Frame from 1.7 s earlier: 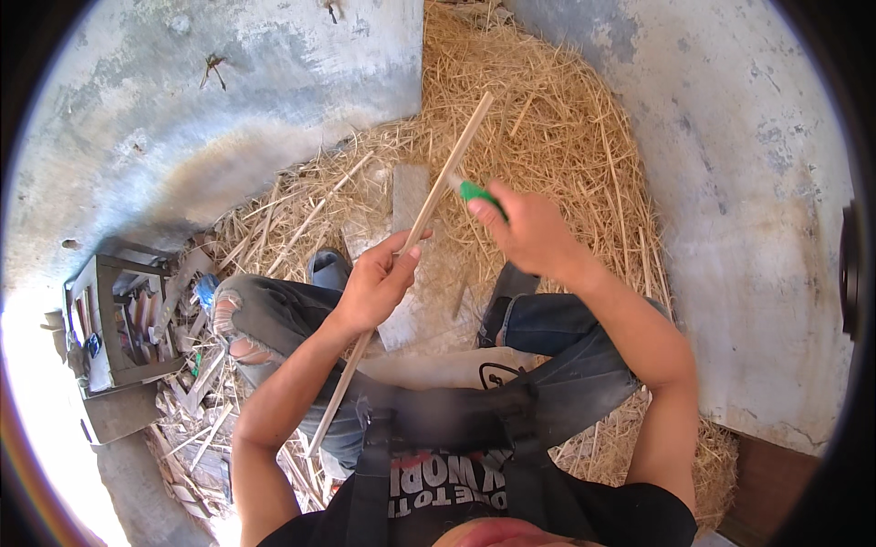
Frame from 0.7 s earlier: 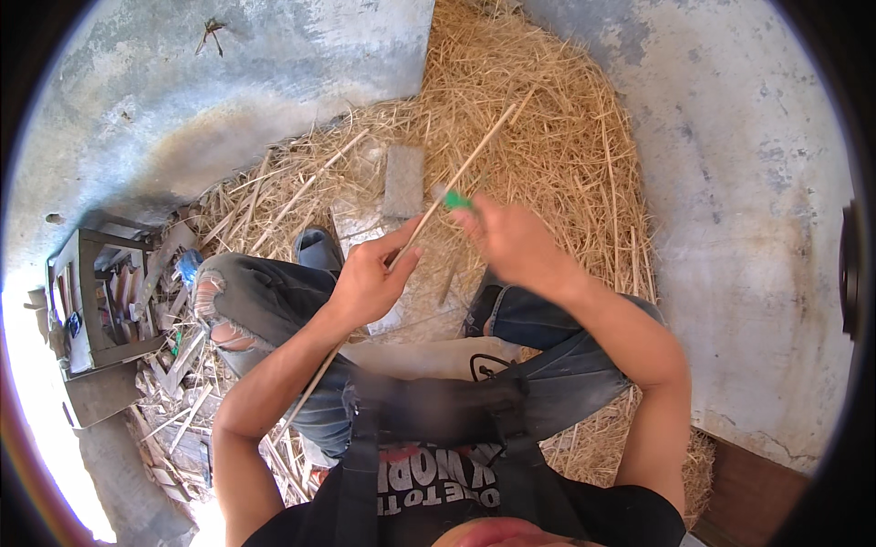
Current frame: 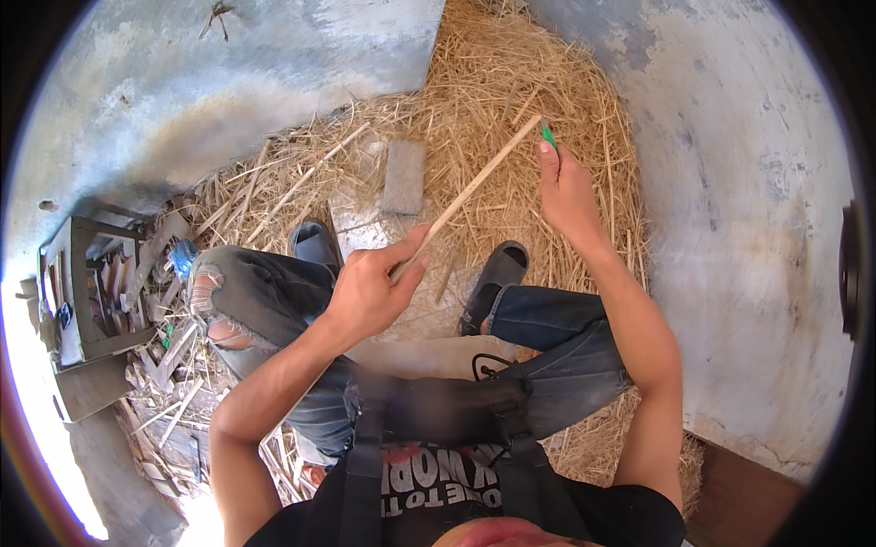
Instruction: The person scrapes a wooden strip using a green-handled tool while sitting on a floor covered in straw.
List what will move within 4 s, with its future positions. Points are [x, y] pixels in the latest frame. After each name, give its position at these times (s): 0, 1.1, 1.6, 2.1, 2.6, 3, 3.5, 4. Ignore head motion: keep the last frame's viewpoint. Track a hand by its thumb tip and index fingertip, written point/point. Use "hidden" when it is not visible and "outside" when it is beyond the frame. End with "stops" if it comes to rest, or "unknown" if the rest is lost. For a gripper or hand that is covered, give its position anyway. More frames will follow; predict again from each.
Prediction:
long wooden strip: [405, 265] [401, 266] [387, 269] [400, 264] [374, 194] [275, 144] [410, 191] [473, 221]
green-handled utility knife: [550, 141] [530, 138] [482, 174] [537, 137] [481, 196] [511, 189] [517, 165] [533, 164]
left hand: [419, 263]/[419, 227] [413, 262]/[414, 228] [418, 257]/[426, 237] [419, 257]/[431, 249] [380, 152]/[409, 157] [211, 96]/[229, 85] [387, 195]/[396, 173] [440, 246]/[454, 210]
right hand: [546, 143]/[546, 167] [525, 148]/[533, 169] [479, 184]/[492, 189] [528, 149]/[534, 160] [465, 198]/[452, 196] [475, 201]/[468, 210] [490, 158]/[473, 177] [506, 157]/[490, 187]

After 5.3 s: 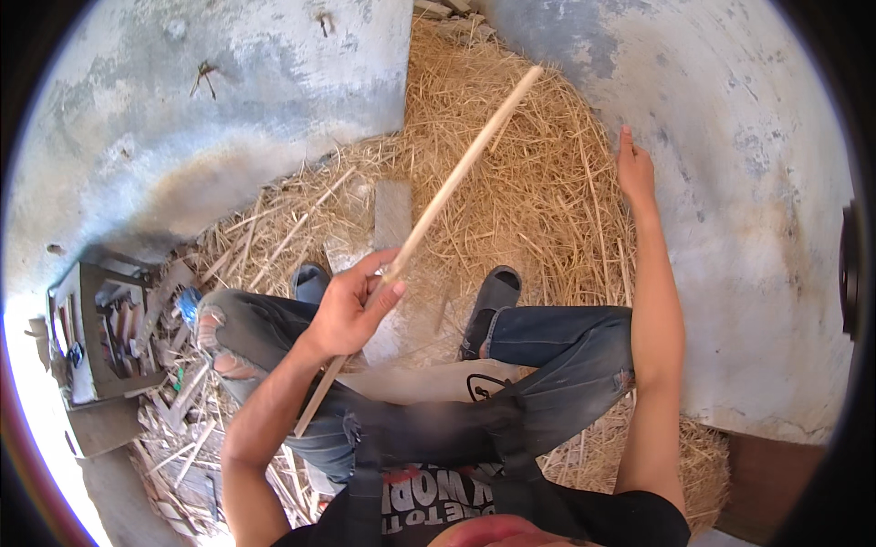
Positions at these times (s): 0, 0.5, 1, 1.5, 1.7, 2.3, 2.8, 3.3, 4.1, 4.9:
long wooden strip: [411, 246] [402, 249] [403, 261] [420, 259] [416, 263] [424, 264] [419, 258] [421, 259] [414, 248] [408, 230]
green-handled utility knife: [631, 144] [430, 258] [443, 238] [588, 135] [475, 225] [603, 137] [539, 157] [504, 178] [475, 190] [447, 211]
left hand: [397, 283]/[400, 252] [398, 265]/[409, 243] [402, 282]/[410, 254] [416, 289]/[409, 256] [417, 285]/[409, 250] [408, 303]/[403, 270] [413, 293]/[408, 265] [411, 294]/[411, 263] [407, 282]/[405, 253] [402, 273]/[402, 245]
right hand: [617, 127]/[613, 153] [421, 257]/[446, 258] [446, 226]/[463, 218] [581, 135]/[577, 165] [462, 228]/[488, 250] [588, 127]/[591, 156] [544, 150]/[528, 168] [510, 167]/[503, 190] [470, 192]/[466, 206] [442, 228]/[441, 238]

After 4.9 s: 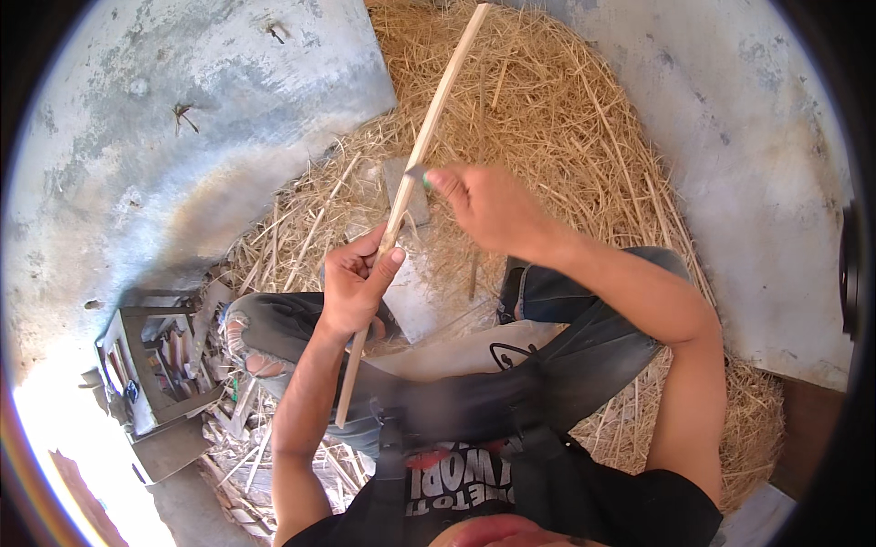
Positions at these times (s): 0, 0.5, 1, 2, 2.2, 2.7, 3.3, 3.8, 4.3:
long wooden strip: [400, 208] [414, 207] [415, 209] [419, 224] [405, 224] [405, 201] stops
green-handled utility knife: [431, 181] [438, 203] [435, 210] [491, 101] [453, 168] [431, 209] [434, 215] [430, 218] [428, 207]
left hand: [400, 252]/[399, 224] [388, 241]/[398, 218] [384, 239]/[401, 217] [394, 242]/[431, 239] [385, 236]/[423, 231] [379, 234]/[414, 218] [345, 224]/[414, 216] [347, 223]/[410, 221] [328, 224]/[406, 218]
right hand: [425, 199]/[435, 209] [411, 217]/[435, 238] [413, 245]/[422, 245] [478, 114]/[490, 135] [443, 158]/[460, 167] [412, 193]/[445, 206] [420, 198]/[430, 204] [421, 190]/[455, 207] [413, 200]/[442, 212]

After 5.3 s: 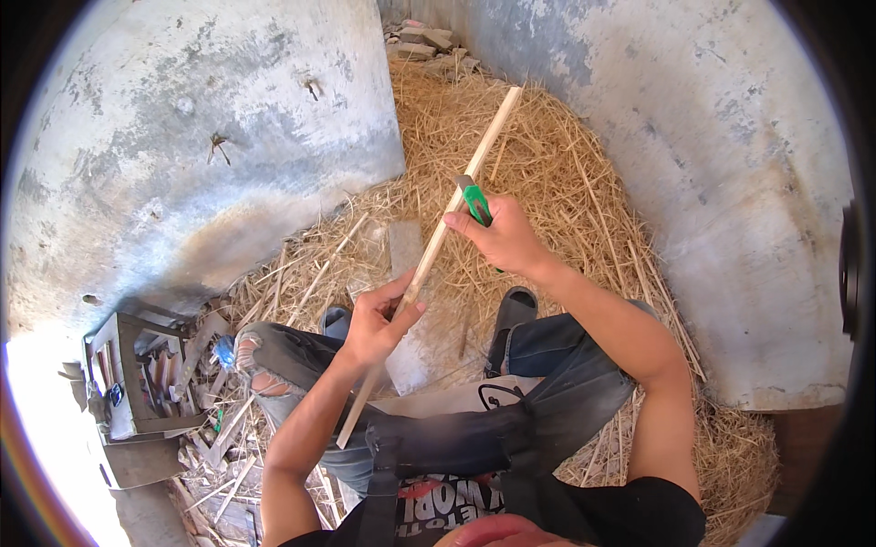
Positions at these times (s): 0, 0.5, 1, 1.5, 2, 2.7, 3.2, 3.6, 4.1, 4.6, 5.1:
long wooden strip: [427, 263] [428, 265] [455, 354] [452, 349] [457, 344] [426, 368] [427, 362] [407, 377] [414, 373] [409, 380] [417, 375]
green-handled utility knife: [476, 202] [603, 205] [535, 344] [480, 360] [500, 324] [571, 308] [531, 299] [578, 269] [573, 282] [577, 274] [506, 336]
left hand: [423, 305]/[415, 267] [412, 325]/[415, 293] [422, 394]/[428, 368] [430, 385]/[434, 370] [414, 390]/[421, 378] [384, 412]/[389, 389] [388, 408]/[390, 385] [368, 424]/[370, 401] [370, 423]/[378, 405] [364, 423]/[376, 414] [367, 422]/[380, 416]
right hand: [448, 219]/[460, 231] [560, 192]/[562, 204] [534, 347]/[525, 364] [464, 367]/[491, 373] [490, 333]/[511, 335] [552, 313]/[561, 324] [508, 310]/[526, 318] [556, 273]/[561, 285] [545, 290]/[551, 305] [553, 286]/[557, 292] [503, 336]/[519, 330]

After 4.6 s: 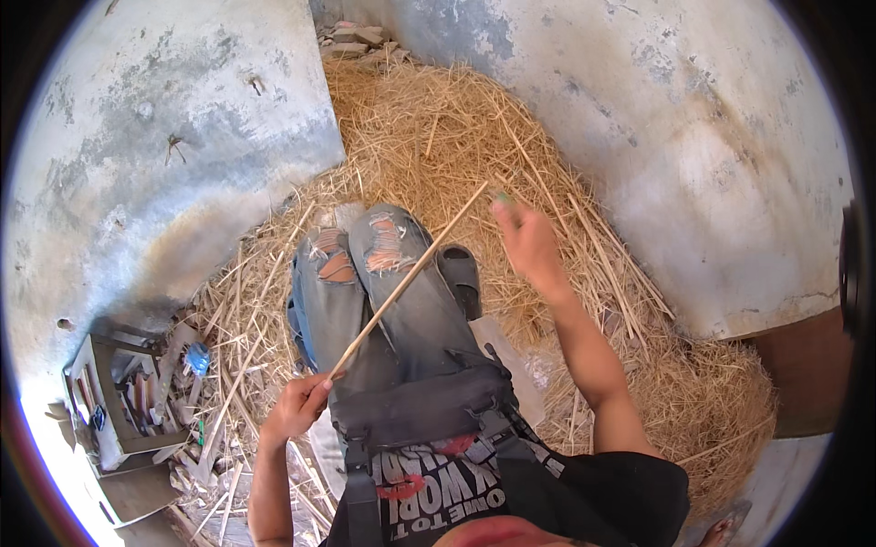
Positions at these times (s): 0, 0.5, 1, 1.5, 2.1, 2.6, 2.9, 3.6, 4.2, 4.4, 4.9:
long wooden strip: [365, 332] [373, 327] [370, 333] [389, 303] [371, 340] [378, 330] [370, 336] [371, 337] [366, 330] [361, 337] [358, 345]
green-handled utility knife: [505, 204] [448, 271] [485, 240] [475, 230] [533, 208] [464, 244] [509, 210] [457, 266] [499, 215] [502, 219] [565, 199]
left hand: [329, 382]/[341, 374] [331, 379]/[344, 375] [335, 381]/[346, 374] [362, 338]/[372, 343] [340, 384]/[338, 362] [350, 386]/[342, 359] [333, 393]/[328, 366] [339, 387]/[334, 364] [332, 381]/[329, 358] [329, 386]/[327, 363] [318, 394]/[315, 373]
right hand: [483, 214]/[491, 226] [443, 267]/[462, 267] [473, 242]/[485, 258] [448, 240]/[468, 253] [523, 207]/[529, 233] [452, 246]/[475, 256] [491, 211]/[506, 228] [457, 259]/[469, 256] [484, 217]/[497, 230] [476, 235]/[487, 237] [546, 195]/[548, 221]

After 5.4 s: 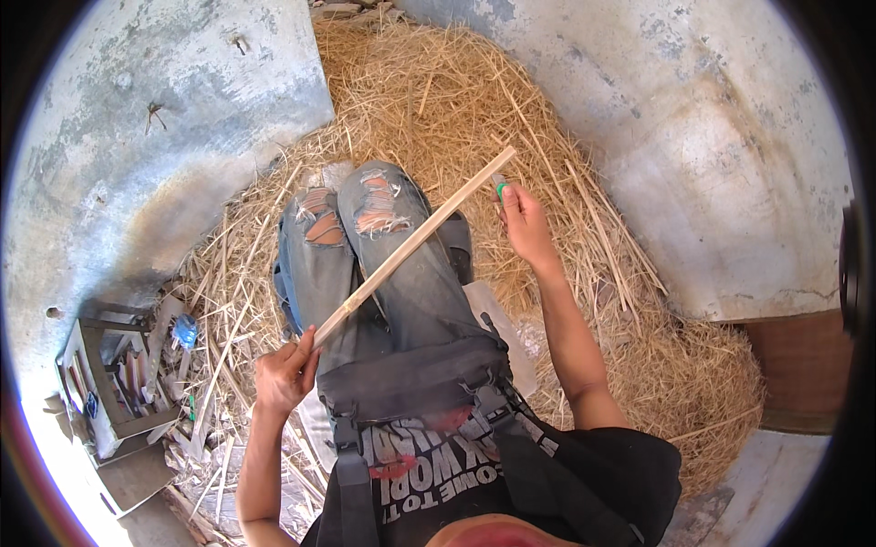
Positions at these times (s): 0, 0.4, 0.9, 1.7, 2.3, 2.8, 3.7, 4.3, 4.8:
long wooden strip: [357, 298] [362, 292] [378, 264] [395, 263] [404, 256] [406, 249] stops
green-handled utility knife: [502, 191] [462, 208] [437, 222] [474, 190] [422, 247] [465, 192] [420, 236] [470, 209] [420, 257]
left hand: [314, 350]/[313, 327] [322, 346]/[320, 322] [355, 313]/[348, 291] [357, 323]/[352, 307] [369, 307]/[369, 294] [370, 301]/[379, 298] [370, 298]/[378, 304] [377, 302]/[374, 292] [379, 300]/[375, 291]
right hand: [504, 189]/[493, 192] [459, 205]/[457, 209] [431, 223]/[435, 238] [470, 197]/[467, 200] [417, 253]/[429, 259] [462, 199]/[469, 219] [418, 240]/[429, 251] [464, 204]/[461, 216] [417, 256]/[432, 266]

